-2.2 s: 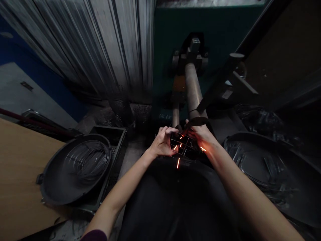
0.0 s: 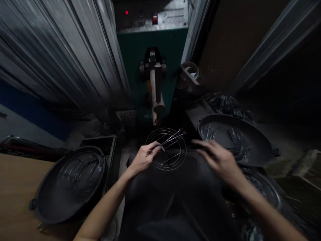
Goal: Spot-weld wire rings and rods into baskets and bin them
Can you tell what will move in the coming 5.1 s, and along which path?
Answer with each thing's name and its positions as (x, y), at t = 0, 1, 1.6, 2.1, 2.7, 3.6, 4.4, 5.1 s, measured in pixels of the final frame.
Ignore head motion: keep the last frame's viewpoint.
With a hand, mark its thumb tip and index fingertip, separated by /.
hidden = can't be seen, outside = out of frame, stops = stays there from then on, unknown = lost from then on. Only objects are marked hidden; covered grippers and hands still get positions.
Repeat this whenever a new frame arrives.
round wire basket with hoop handle: (167, 147) (183, 213) (175, 195) (171, 181) (169, 178) (169, 176) (163, 161) (159, 144)
left hand: (163, 147)/(166, 152) (162, 159)/(165, 153) (157, 142)/(159, 140) (153, 129)/(155, 127) (151, 129)/(152, 127) (153, 128)/(152, 131) (138, 154)/(141, 158) (143, 139)/(146, 141)
right hand: (190, 151)/(183, 145) (191, 162)/(183, 155) (176, 144)/(167, 136) (169, 129)/(165, 126) (168, 128)/(166, 127) (175, 132)/(177, 138) (205, 150)/(198, 149) (250, 180)/(249, 184)

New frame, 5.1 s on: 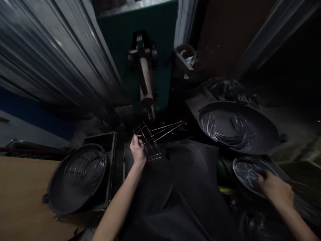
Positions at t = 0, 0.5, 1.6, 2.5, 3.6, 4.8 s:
round wire basket with hoop handle: (153, 139) (145, 136) (134, 134) (134, 133) (149, 143) (147, 143)
left hand: (135, 134)/(140, 136) (125, 137)/(132, 140) (118, 132)/(126, 137) (117, 131)/(124, 135) (133, 138)/(138, 144) (134, 142)/(141, 143)
right hand: (249, 168)/(248, 172) (164, 128)/(167, 128) (149, 123)/(155, 124) (141, 135)/(144, 136) (236, 167)/(247, 174) (177, 143)/(173, 140)

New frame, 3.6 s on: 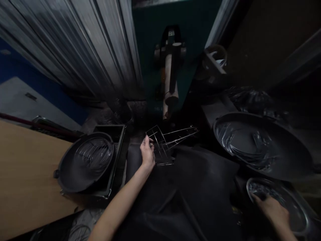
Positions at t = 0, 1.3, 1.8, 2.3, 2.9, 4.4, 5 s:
round wire basket with hoop handle: (164, 143) (162, 142) (162, 138) (162, 138) (166, 142) (172, 162) (177, 197)
left hand: (149, 134)/(151, 141) (150, 139)/(155, 141) (140, 135)/(144, 137) (140, 137)/(144, 139) (144, 141)/(148, 142) (152, 148)/(153, 147) (158, 144)/(157, 149)
right hand: (254, 188)/(268, 200) (194, 149)/(188, 144) (268, 199)/(274, 206) (268, 195)/(269, 201) (185, 144)/(179, 144) (207, 170)/(201, 169) (223, 152)/(218, 151)

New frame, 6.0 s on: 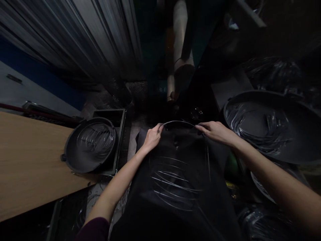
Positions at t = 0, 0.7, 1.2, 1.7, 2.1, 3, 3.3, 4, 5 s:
round wire basket with hoop handle: (177, 173) (174, 167) (175, 166) (175, 162) (175, 161) (171, 158) (171, 156) (170, 151) (174, 128)
left hand: (163, 126)/(167, 126) (157, 111)/(159, 114) (155, 105)/(159, 109) (157, 103)/(161, 107) (157, 104)/(162, 106) (154, 103)/(158, 105) (153, 103)/(156, 105) (168, 133)/(164, 127) (152, 129)/(154, 127)
right hand: (196, 126)/(194, 129) (192, 112)/(192, 118) (192, 105)/(193, 113) (194, 103)/(194, 111) (194, 102)/(194, 110) (190, 102)/(188, 109) (189, 100)/(187, 108) (179, 144)/(171, 141) (220, 126)/(207, 128)

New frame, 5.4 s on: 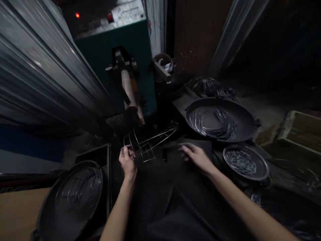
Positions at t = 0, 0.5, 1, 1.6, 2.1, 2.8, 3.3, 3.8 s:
round wire basket with hoop handle: (145, 143) (141, 146) (137, 144) (133, 144) (129, 142) (127, 143) (128, 144) (127, 141)
left hand: (125, 145)/(130, 147) (124, 144)/(129, 146) (120, 145)/(125, 149) (117, 146)/(122, 148) (114, 144)/(121, 147) (111, 144)/(119, 146) (110, 141)/(116, 145) (108, 138)/(114, 142)

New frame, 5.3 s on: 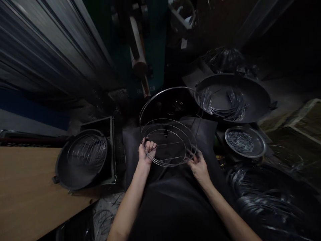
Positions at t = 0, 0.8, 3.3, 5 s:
round wire basket with hoop handle: (168, 134) (171, 136) (77, 146) hidden
left hand: (145, 138)/(148, 140) (147, 141)/(148, 144) (41, 153)/(53, 154) (182, 129)/(179, 110)
right hand: (183, 160)/(190, 148) (183, 167)/(187, 145) (160, 145)/(161, 140) (214, 70)/(217, 76)

